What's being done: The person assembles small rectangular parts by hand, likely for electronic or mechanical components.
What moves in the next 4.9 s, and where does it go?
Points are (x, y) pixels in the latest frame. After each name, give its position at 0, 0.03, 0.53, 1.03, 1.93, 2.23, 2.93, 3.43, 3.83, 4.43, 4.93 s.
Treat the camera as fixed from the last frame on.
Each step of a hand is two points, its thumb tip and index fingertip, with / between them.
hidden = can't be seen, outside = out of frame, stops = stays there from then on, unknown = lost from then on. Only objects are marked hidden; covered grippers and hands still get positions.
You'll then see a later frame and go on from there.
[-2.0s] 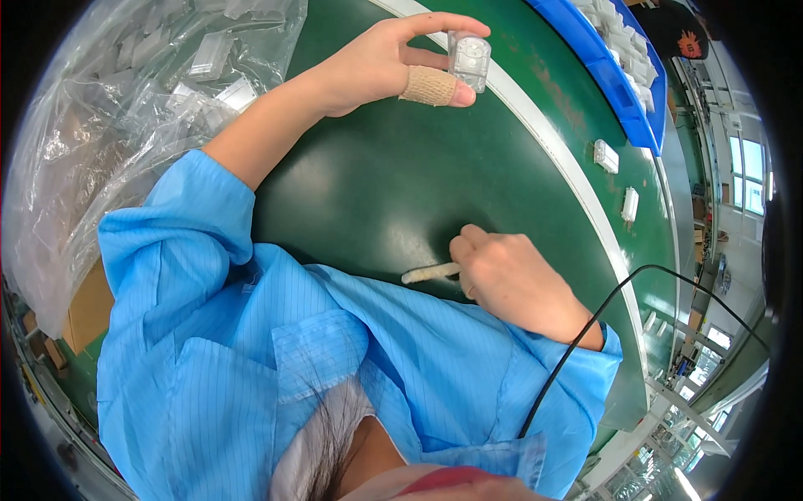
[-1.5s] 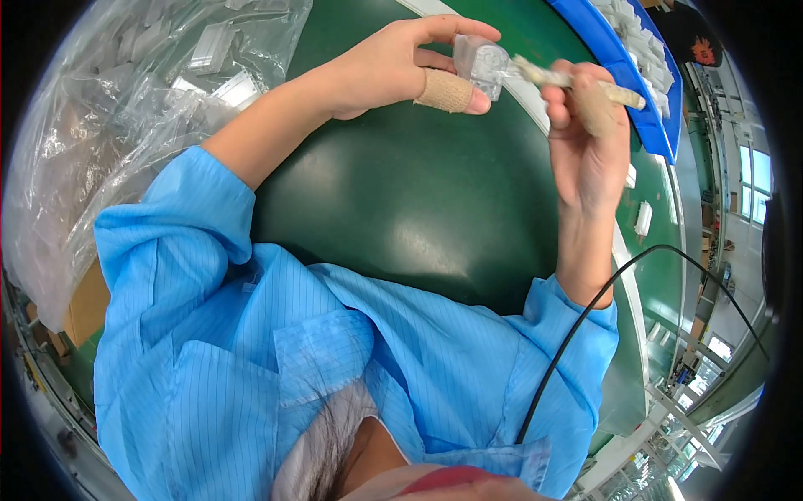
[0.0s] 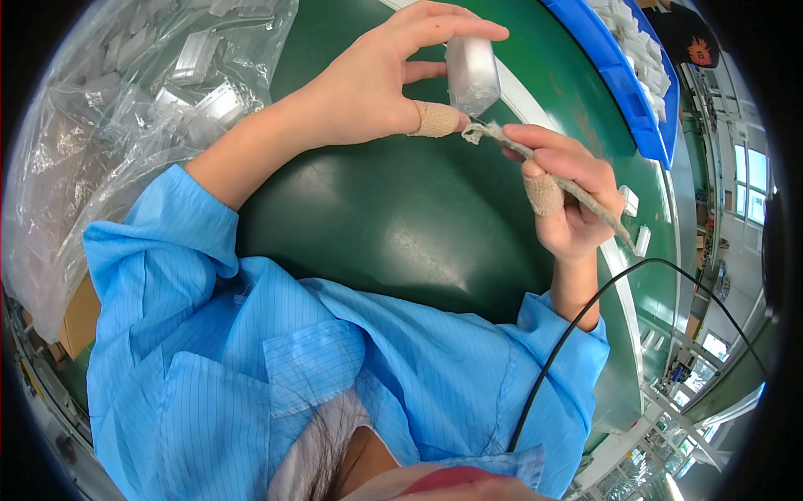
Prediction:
tape-wrapped tweezers: (555, 179) (555, 180) (556, 185) (530, 212) (431, 207) stops
clear case with white insert: (472, 74) (474, 74) (480, 76) (475, 70) (469, 96) (465, 88) (459, 108) (461, 98) (476, 104) (477, 134) (475, 144)
left hand: (473, 131)/(506, 29) (473, 129)/(506, 29) (472, 130)/(514, 35) (469, 134)/(515, 35) (450, 142)/(507, 36) (455, 110)/(472, 74) (458, 119)/(479, 88) (457, 126)/(481, 75) (468, 136)/(488, 75) (454, 167)/(482, 80) (437, 185)/(471, 97)
right hand: (518, 170)/(532, 150) (517, 171)/(532, 151) (514, 173)/(531, 156) (490, 187)/(512, 172) (509, 95)/(489, 68) (481, 108)/(497, 67) (490, 118)/(492, 90) (571, 98)/(539, 57) (540, 78)/(468, 65) (437, 153)/(482, 72) (424, 189)/(473, 84)

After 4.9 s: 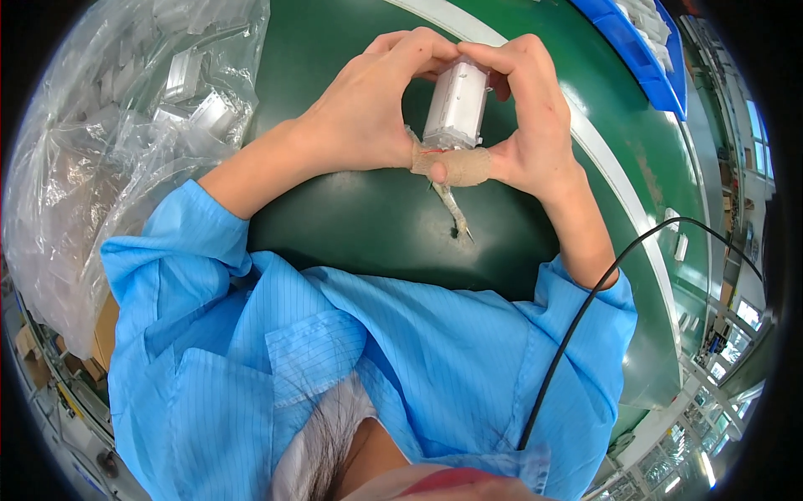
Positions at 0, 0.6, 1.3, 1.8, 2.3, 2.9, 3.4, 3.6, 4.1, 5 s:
clear case with white insert: (457, 104) (458, 85) (441, 78) (450, 58) (636, 143) stops
clear plastic case: hidden hidden hidden hidden hidden hidden (439, 31) (434, 49) (437, 63) (474, 72)
white rectangular insert: hidden (548, 6) (548, 6) (548, 6) (548, 6) (548, 0) (505, 20) (501, 33) (486, 51) (472, 47)
left hand: (442, 159)/(460, 63) (452, 134)/(461, 46) (444, 133)/(447, 48) (463, 124)/(454, 30) (462, 92)/(469, 51) (232, 15)/outside (459, 62)/(446, 23) (444, 69)/(440, 39) (450, 85)/(461, 53) (483, 143)/(508, 18)
right hand: (426, 164)/(455, 48) (437, 126)/(461, 40) (455, 120)/(451, 39) (471, 96)/(465, 25) (602, 35)/(604, 66) outside (525, 21)/(507, 4) (500, 42)/(503, 16) (492, 49)/(483, 31) (509, 38)/(457, 32)

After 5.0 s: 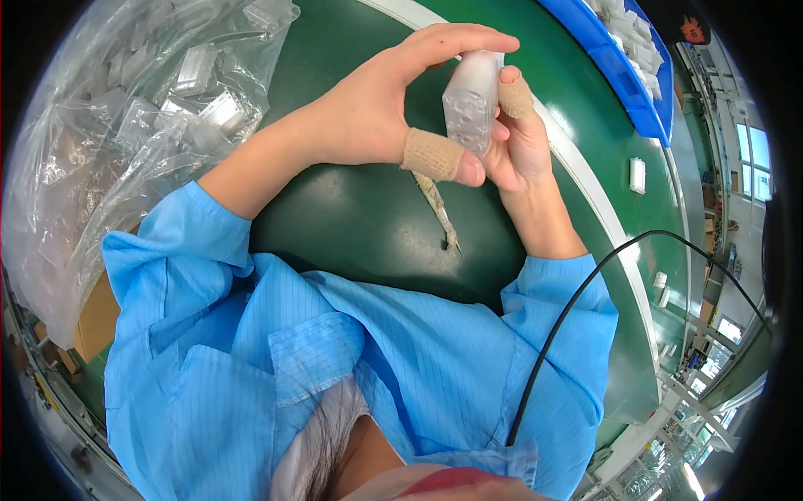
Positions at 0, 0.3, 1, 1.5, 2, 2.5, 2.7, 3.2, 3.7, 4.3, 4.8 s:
tape-wrapped tweezers: (434, 200) (434, 200) (445, 199) (340, 282) (356, 257) (468, 69) (470, 69) (457, 90) stops
clear plastic case: (472, 103) (465, 82) (435, 56) (427, 60) (426, 41) (422, 61) stops
white rectangular insert: (478, 81) (462, 74) (422, 56) (395, 62) (376, 48) (390, 54) (409, 55) (406, 50) (405, 49) (407, 46) (412, 51)
left hand: (476, 179)/(514, 49) (478, 148)/(494, 29) (457, 102)/(447, 33) (449, 105)/(446, 48) (440, 69)/(448, 37) (435, 108)/(449, 51) (434, 104)/(451, 48) (434, 98)/(450, 30) (426, 94)/(448, 30) stops
right hand: (510, 68)/(457, 58) (469, 82)/(450, 88) (445, 201)/(417, 183) (392, 295)/(362, 283) (381, 262)/(379, 251) (485, 84)/(479, 65) (484, 83)/(478, 63) (479, 109)/(469, 84) (482, 107)/(468, 84) (486, 113)/(470, 85) (484, 115)/(472, 91)

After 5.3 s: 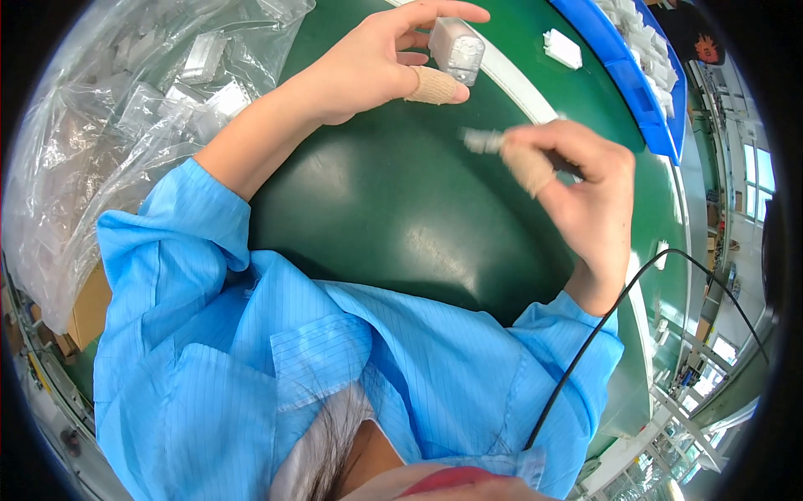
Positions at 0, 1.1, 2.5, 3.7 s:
tape-wrapped tweezers: (494, 143) (450, 232) stops
clear plastic case: (457, 50) (473, 102) (499, 112) (498, 154)
white rectangular insert: (457, 49) (480, 101) (498, 107) (500, 150)
left hand: (466, 105)/(490, 25) (477, 121)/(491, 89) (479, 166)/(505, 60) (459, 188)/(491, 105)
right hand: (512, 163)/(512, 149) (505, 117)/(514, 85) (485, 127)/(498, 68) (445, 187)/(494, 98)

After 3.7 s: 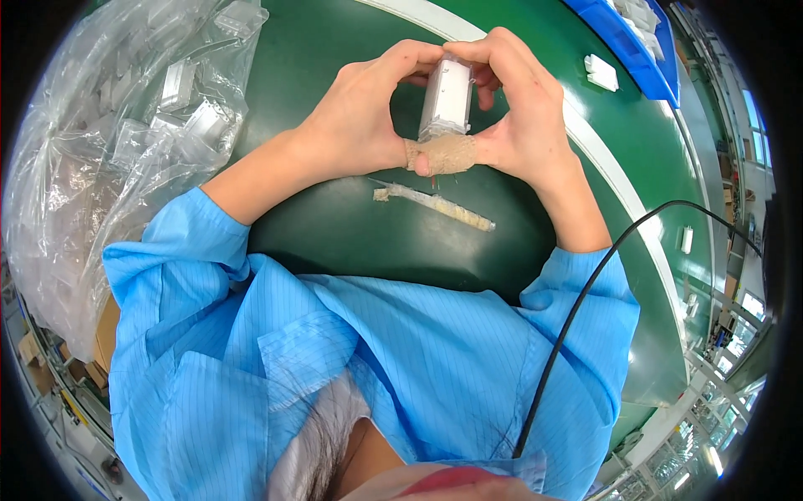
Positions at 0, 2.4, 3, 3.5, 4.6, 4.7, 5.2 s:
clear plastic case: (447, 100) (533, 50) (541, 32) stops
white rectangular insert: (448, 95) (534, 48) (541, 32) stops
clear plastic case: hidden hidden hidden hidden (413, 65) (400, 61) (401, 51)
white rectangular insert: (601, 73) (601, 73) (625, 114) (457, 36) (447, 48) (424, 44) (414, 37)
left hand: (440, 155)/(450, 62) (429, 116)/(417, 23) (398, 78)/(408, 50) (287, 37)/(280, 5) (426, 98)/(428, 69) (419, 82)/(426, 57) (422, 74)/(427, 32)
right hand: (419, 155)/(448, 53) (513, 65)/(523, 14) (617, 95)/(630, 111) (499, 10)/(468, 20) (454, 52)/(462, 36) (447, 41)/(451, 20) (456, 28)/(447, 23)

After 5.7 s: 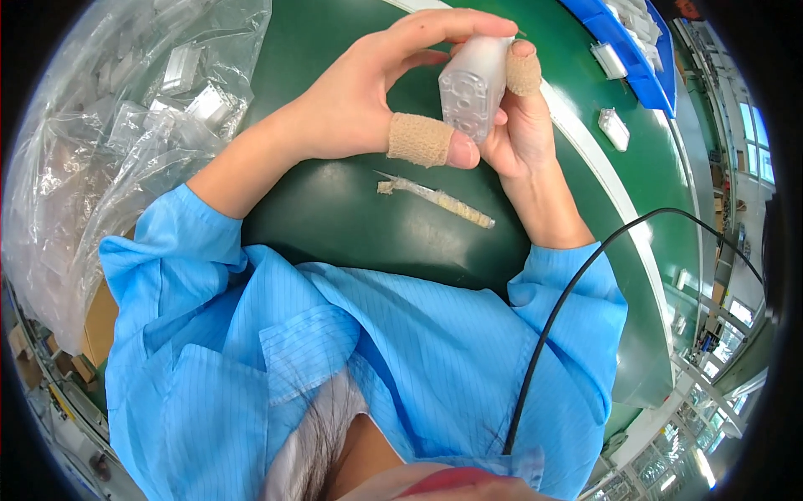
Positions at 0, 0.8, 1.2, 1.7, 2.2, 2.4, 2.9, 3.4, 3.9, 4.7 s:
tape-wrapped tweezers: (437, 198) (403, 196) (463, 60) (452, 64) (448, 82) (443, 78) (438, 80) (427, 68) (395, 131) (391, 176)
clear plastic case: (472, 90) (431, 53) (417, 57) (407, 43) (399, 42) (399, 43) (397, 44) (378, 31) (363, 21) (396, 35)
white rectangular insert: (479, 70) (418, 48) (410, 53) (398, 40) (391, 37) (390, 37) (388, 38) (364, 24) (344, 14) (381, 30)
left hand: (478, 164)/(511, 25) (440, 103)/(445, 20) (425, 103)/(434, 42) (423, 90)/(427, 18) (411, 105)/(439, 10) unknown
right hand: (535, 48)/(461, 43) (417, 209)/(419, 199) (475, 69)/(474, 59) (470, 77)/(469, 58) (474, 94)/(469, 78) (465, 95)/(462, 75) (457, 93)/(460, 80) (448, 91)/(443, 73) (408, 133)/(409, 122) (405, 166)/(398, 138)

